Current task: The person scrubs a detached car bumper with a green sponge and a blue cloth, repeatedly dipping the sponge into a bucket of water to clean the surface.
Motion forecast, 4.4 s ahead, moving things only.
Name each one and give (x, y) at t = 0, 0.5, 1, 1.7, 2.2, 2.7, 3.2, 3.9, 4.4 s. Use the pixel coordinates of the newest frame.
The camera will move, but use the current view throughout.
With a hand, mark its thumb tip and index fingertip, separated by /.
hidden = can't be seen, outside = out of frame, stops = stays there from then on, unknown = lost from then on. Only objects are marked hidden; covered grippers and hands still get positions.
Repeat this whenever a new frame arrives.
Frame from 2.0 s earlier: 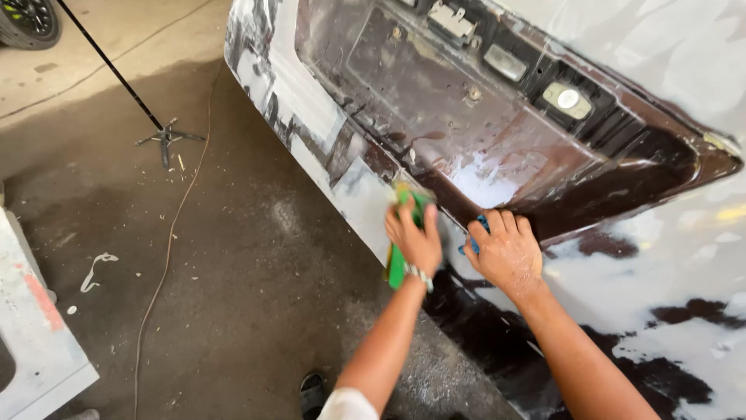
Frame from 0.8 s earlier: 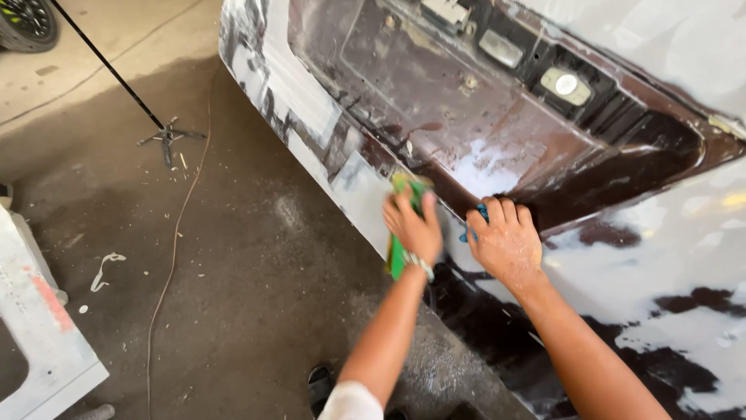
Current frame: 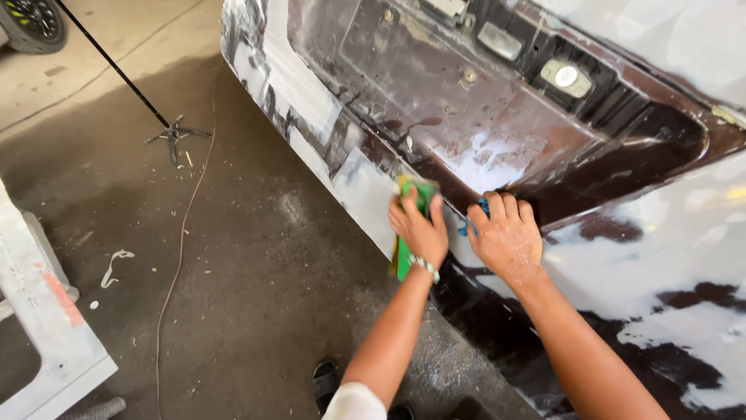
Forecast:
green sanding block: (410, 226) (399, 221) (421, 258) (387, 222) (379, 222) (372, 233) (350, 231) (379, 271) (367, 262)
left hand: (441, 201)/(415, 189) (429, 189)/(403, 178) (445, 231)/(418, 218) (399, 186)/(377, 183) (387, 182)/(368, 181) (385, 199)/(365, 195) (367, 204)/(348, 199) (392, 247)/(374, 236) (387, 247)/(371, 236)
right hand: (472, 222)/(477, 212) (473, 224)/(478, 213) (473, 218)/(477, 207) (471, 215)/(476, 205) (468, 217)/(473, 209) (455, 228)/(471, 210) (454, 224)/(474, 215) (457, 217)/(474, 207) (460, 212)/(475, 206)

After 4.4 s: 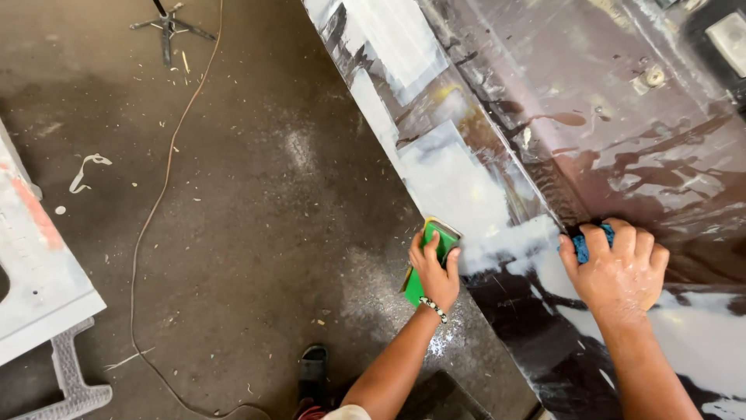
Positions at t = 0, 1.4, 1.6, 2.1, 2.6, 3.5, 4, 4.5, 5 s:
green sanding block: (429, 261) (419, 235) (429, 229) (438, 223) (459, 227) (482, 244) (497, 239) (490, 241) (500, 236)
blue cloth: (591, 241) (590, 237) (592, 237) (596, 239) (599, 238) (605, 234) (609, 229) (607, 232) (602, 237)
left hand: (457, 250)/(435, 233) (447, 216)/(428, 200) (463, 213)/(445, 195) (475, 204)/(455, 186) (499, 210)/(476, 190) (522, 217)/(493, 196) (538, 220)/(509, 200) (527, 213)/(497, 195) (530, 196)/(499, 180)
right hand: (568, 235)/(591, 233) (568, 231)/(591, 233) (570, 231)/(591, 230) (577, 232)/(595, 227) (580, 231)/(597, 229) (588, 229)/(608, 229) (594, 227)/(612, 232) stops

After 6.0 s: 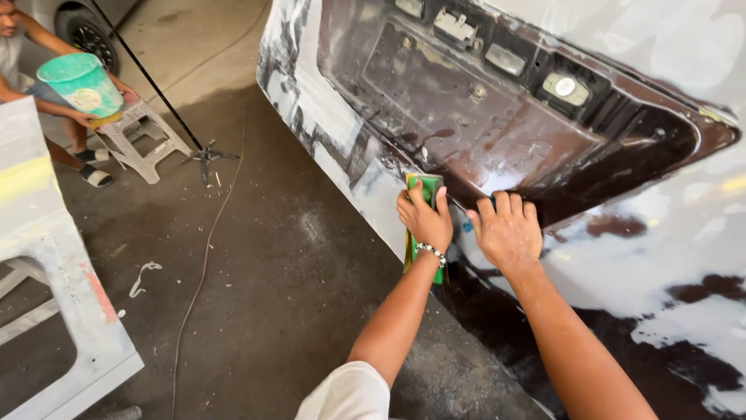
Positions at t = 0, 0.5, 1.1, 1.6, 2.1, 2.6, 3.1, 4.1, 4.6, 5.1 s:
green sanding block: (424, 225) (430, 229) (438, 263) (402, 230) (386, 223) (386, 239) (395, 246) (407, 253) (408, 254) (404, 245)
blue cloth: (470, 223) (479, 218) (479, 242) (480, 218) (474, 214) (471, 221) stops
left hand: (445, 190)/(419, 184) (451, 193)/(426, 183) (463, 239)/(439, 224) (421, 199)/(401, 192) (396, 194)/(379, 188) (411, 224)/(393, 212) (417, 224)/(400, 213) (434, 230)/(414, 217) (432, 229)/(413, 218) (430, 224)/(410, 213)
right hand: (470, 213)/(486, 208) (473, 210)/(484, 200) (468, 212)/(480, 206) (460, 219)/(480, 207) (457, 211)/(472, 200) (457, 213)/(470, 210) stops

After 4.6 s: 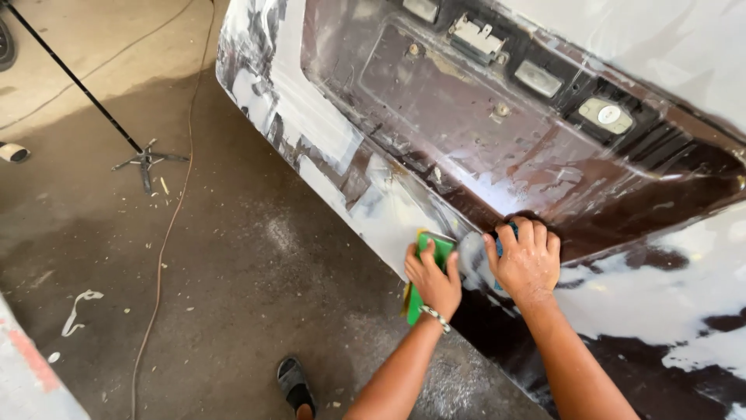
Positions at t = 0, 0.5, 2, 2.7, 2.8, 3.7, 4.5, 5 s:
green sanding block: (425, 276) (421, 268) (367, 244) (321, 193) (326, 201) (327, 202) (323, 211) (320, 206)
blue cloth: (504, 244) (505, 244) (517, 249) (512, 240) (470, 224) hidden (384, 164) (382, 166)
left hand: (450, 247)/(427, 235) (450, 243)/(424, 231) (369, 204)/(349, 206) (317, 156)/(302, 160) (328, 166)/(311, 168) (342, 178)/(324, 176) (336, 183)/(318, 180) (332, 174)/(315, 172)
right hand: (486, 236)/(500, 230) (488, 237)/(503, 232) (501, 237)/(516, 231) (498, 234)/(514, 230) (457, 221)/(468, 212) (356, 163)/(354, 162) (384, 183)/(375, 163) (383, 181)/(366, 159)

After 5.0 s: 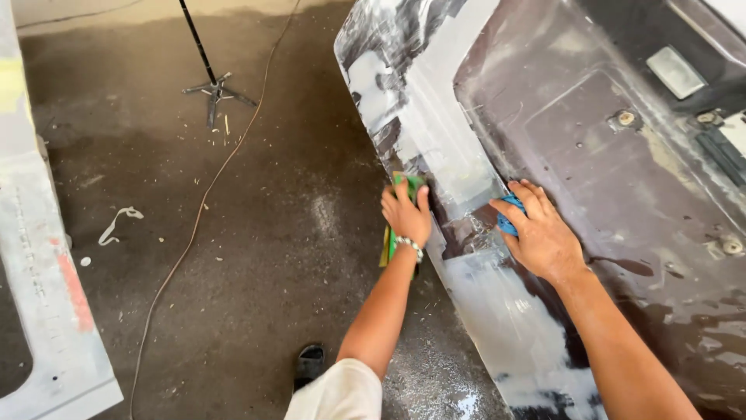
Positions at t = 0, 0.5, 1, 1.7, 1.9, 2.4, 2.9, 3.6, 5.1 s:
green sanding block: (401, 220) (397, 212) (398, 210) (430, 282) (406, 229) (397, 213) (385, 204) (408, 249) (395, 221)
left hand: (428, 191)/(407, 181) (412, 171)/(393, 169) (415, 174)/(394, 170) (458, 252)/(434, 236) (428, 196)/(406, 187) (418, 180)/(399, 177) (412, 181)/(394, 171) (434, 223)/(416, 207) (416, 195)/(401, 181)

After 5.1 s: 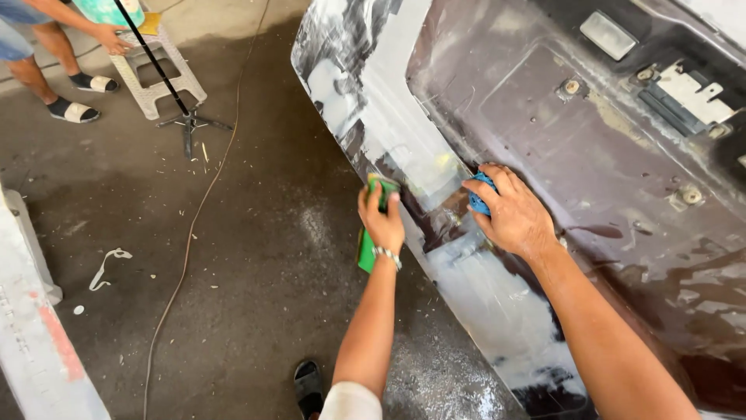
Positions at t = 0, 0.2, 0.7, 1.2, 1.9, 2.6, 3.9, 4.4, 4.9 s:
green sanding block: (377, 224) (397, 263) (411, 279) (405, 264) (393, 248) (379, 225) (388, 245) (366, 221) (355, 202)
left hand: (394, 195)/(378, 184) (421, 238)/(403, 222) (433, 249)/(415, 234) (431, 241)/(412, 225) (416, 218)/(396, 205) (400, 195)/(381, 183) (409, 218)/(392, 206) (384, 192)/(370, 182) (370, 170)/(354, 162)

